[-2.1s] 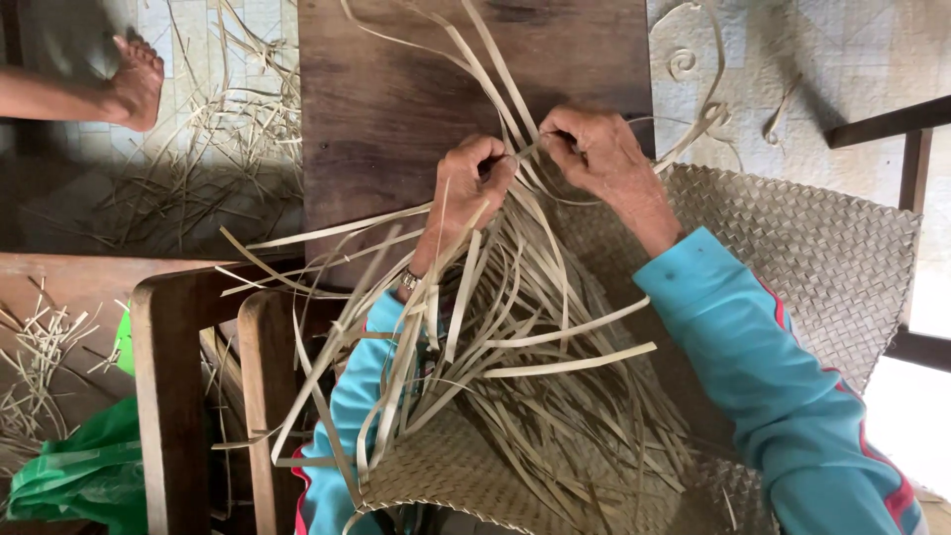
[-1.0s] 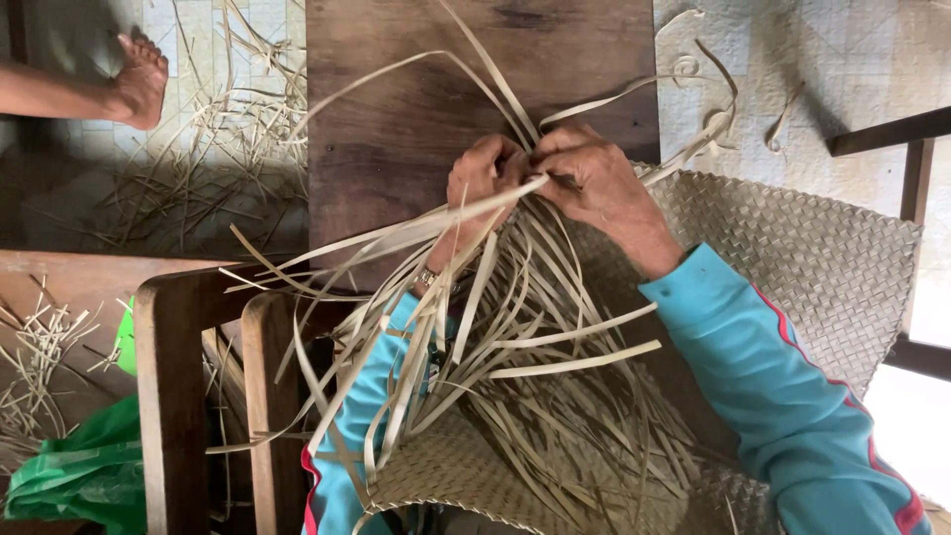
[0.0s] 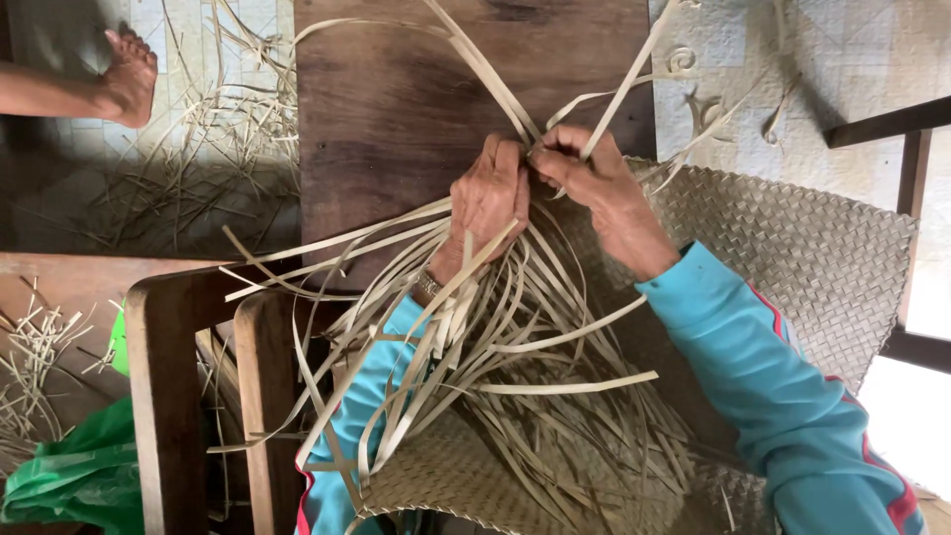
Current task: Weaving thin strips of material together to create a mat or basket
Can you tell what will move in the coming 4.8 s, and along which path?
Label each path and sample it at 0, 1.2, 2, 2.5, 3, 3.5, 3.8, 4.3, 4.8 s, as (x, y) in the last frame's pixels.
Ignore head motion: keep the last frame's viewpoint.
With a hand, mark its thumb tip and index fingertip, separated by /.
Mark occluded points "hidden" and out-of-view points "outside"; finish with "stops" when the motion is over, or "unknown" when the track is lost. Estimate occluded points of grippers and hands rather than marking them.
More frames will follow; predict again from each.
left hand: (521, 168)/(520, 164) (527, 146)/(525, 139) (526, 164)/(527, 145) (526, 154)/(525, 143) (536, 139)/(539, 141) (540, 147)/(535, 136) (545, 149)/(549, 136) (550, 130)/(546, 126) (542, 109)/(537, 114)
right hand: (540, 163)/(538, 151) (557, 168)/(578, 174) (540, 150)/(538, 142) (545, 135)/(543, 124) (555, 133)/(566, 143) (580, 122)/(603, 94) (572, 139)/(587, 75) (522, 180)/(534, 193) (573, 188)/(563, 188)

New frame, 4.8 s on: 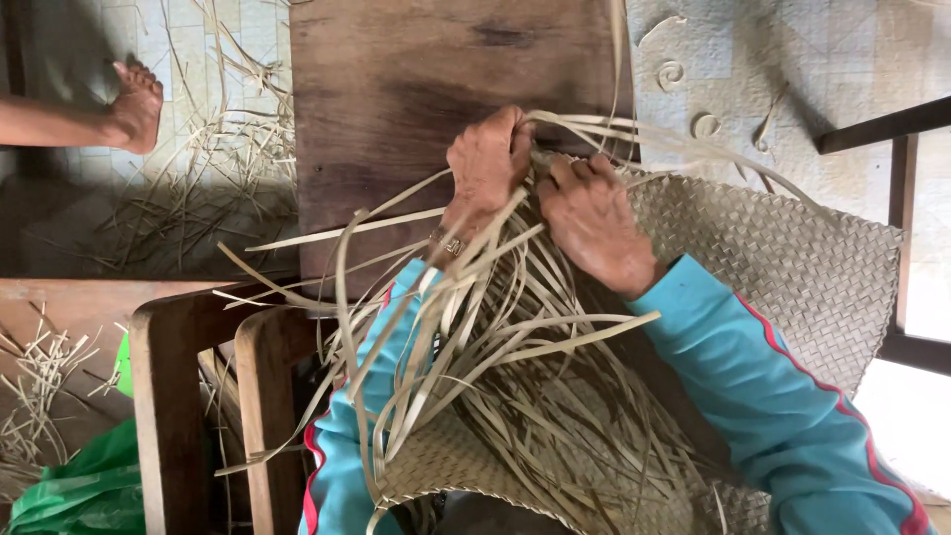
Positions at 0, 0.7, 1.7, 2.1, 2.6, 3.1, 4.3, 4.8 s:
left hand: (526, 129)/(522, 134) (538, 112)/(518, 131) (545, 129)/(538, 131) (502, 83)/(504, 95) (435, 17)/(431, 52) (514, 91)/(510, 92) (532, 138)/(520, 141) (523, 142)/(521, 147)
right hand: (559, 203)/(550, 203) (599, 202)/(551, 166) (538, 147)/(542, 157) (526, 159)/(551, 179) (524, 161)/(545, 181) (537, 160)/(543, 165) (542, 150)/(541, 153) (546, 158)/(538, 149)

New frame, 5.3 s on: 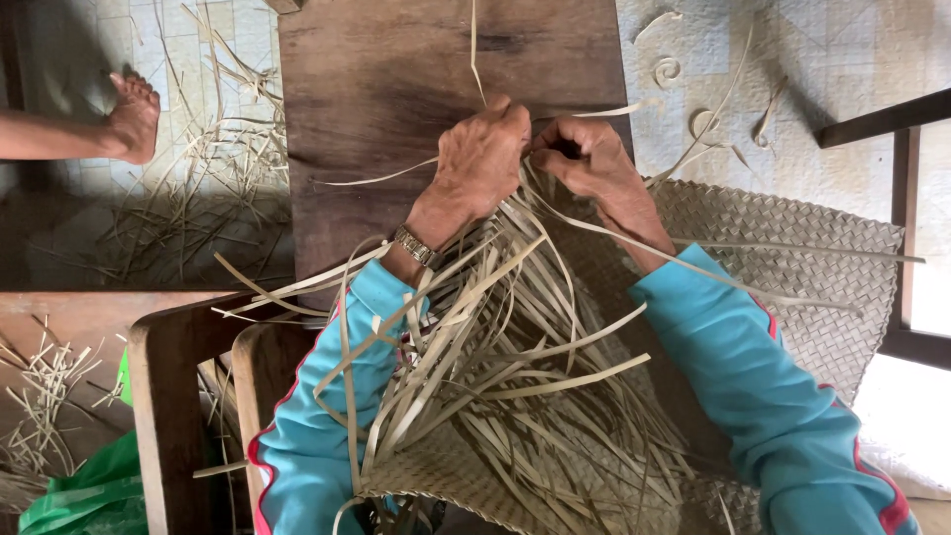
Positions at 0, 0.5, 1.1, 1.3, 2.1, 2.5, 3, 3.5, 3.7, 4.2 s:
left hand: (503, 149)/(517, 140) (506, 148)/(523, 140) (506, 176)/(516, 169) (502, 177)/(516, 169) (519, 158)/(510, 166) (513, 156)/(509, 164) (507, 159)/(505, 158) (506, 158)/(506, 165) (503, 164)/(507, 166) (492, 166)/(499, 168)
right hand: (543, 156)/(538, 161) (545, 156)/(553, 163) (523, 156)/(525, 163) (521, 156)/(525, 162) (512, 160)/(521, 164) (541, 184)/(555, 182) (521, 164)/(516, 165) (513, 129)/(515, 119) (521, 147)/(518, 143) (523, 161)/(506, 154)

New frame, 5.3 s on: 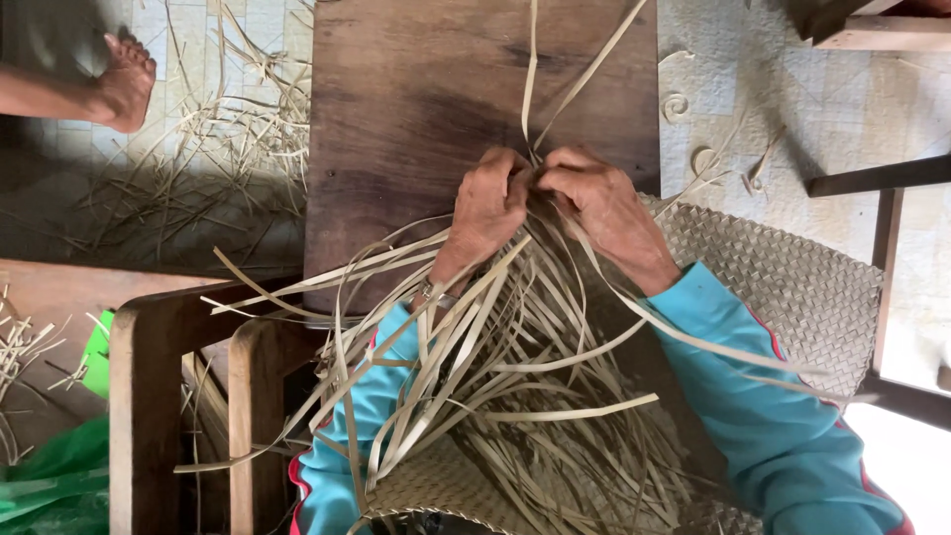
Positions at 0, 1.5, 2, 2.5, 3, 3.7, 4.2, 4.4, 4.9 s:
left hand: (522, 171)/(527, 172) (532, 171)/(533, 168) (531, 172)/(520, 171) (535, 172)/(525, 165) (543, 158)/(538, 151) (539, 138)/(539, 142) (495, 149)/(500, 162) (530, 160)/(518, 162) (528, 154)/(525, 156)
right hand: (548, 192)/(533, 192) (550, 160)/(543, 142) (555, 210)/(555, 200) (551, 170)/(551, 157) (556, 166)/(551, 161) (549, 172)/(550, 174) (545, 163)/(546, 166) (546, 167)/(547, 166) (549, 171)/(541, 166)

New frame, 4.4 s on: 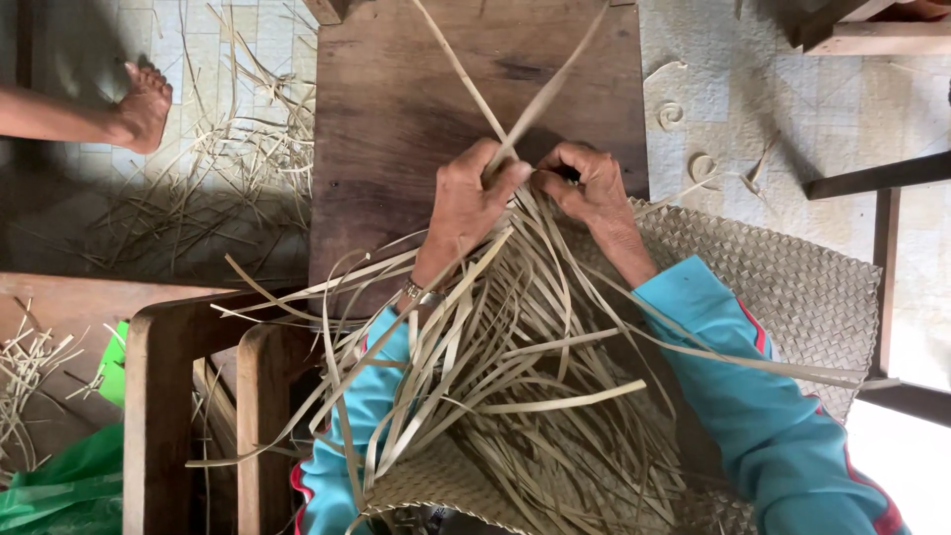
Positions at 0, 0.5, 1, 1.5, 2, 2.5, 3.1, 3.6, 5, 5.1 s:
left hand: (522, 166)/(511, 169) (521, 161)/(517, 163) (530, 161)/(524, 158) (529, 164)/(534, 162) (525, 175)/(535, 172) (509, 187)/(525, 172) (364, 156)/(475, 128) (521, 170)/(519, 179) stops

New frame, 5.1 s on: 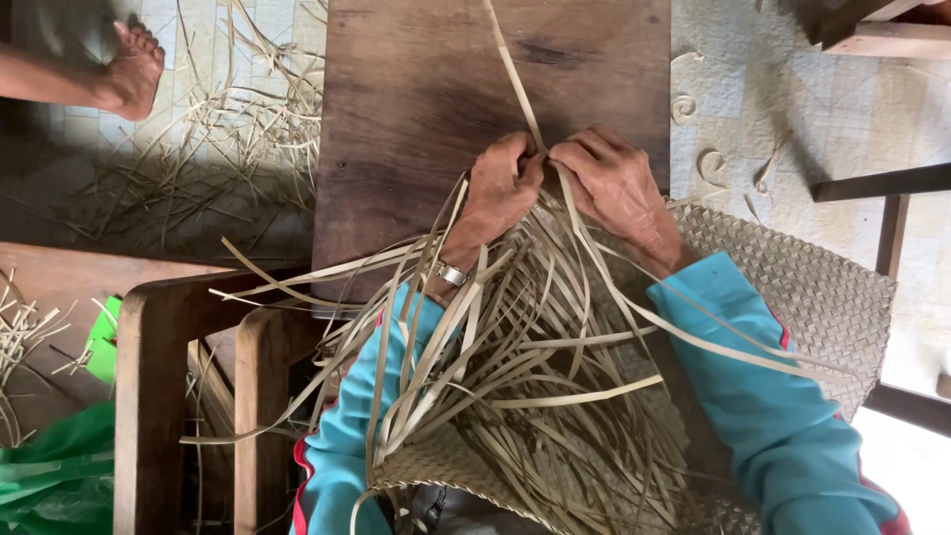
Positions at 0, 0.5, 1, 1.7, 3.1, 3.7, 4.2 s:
left hand: (544, 156)/(538, 163) (537, 154)/(541, 156) (549, 162)/(544, 156) (545, 153)/(546, 163) (319, 241)/(291, 242) (542, 184)/(547, 138) (523, 194)/(528, 152)
right hand: (557, 160)/(553, 161) (565, 138)/(560, 142) (550, 135)/(553, 138) (563, 140)/(555, 156) (564, 137)/(561, 139) (570, 163)/(581, 151) (533, 203)/(550, 195)

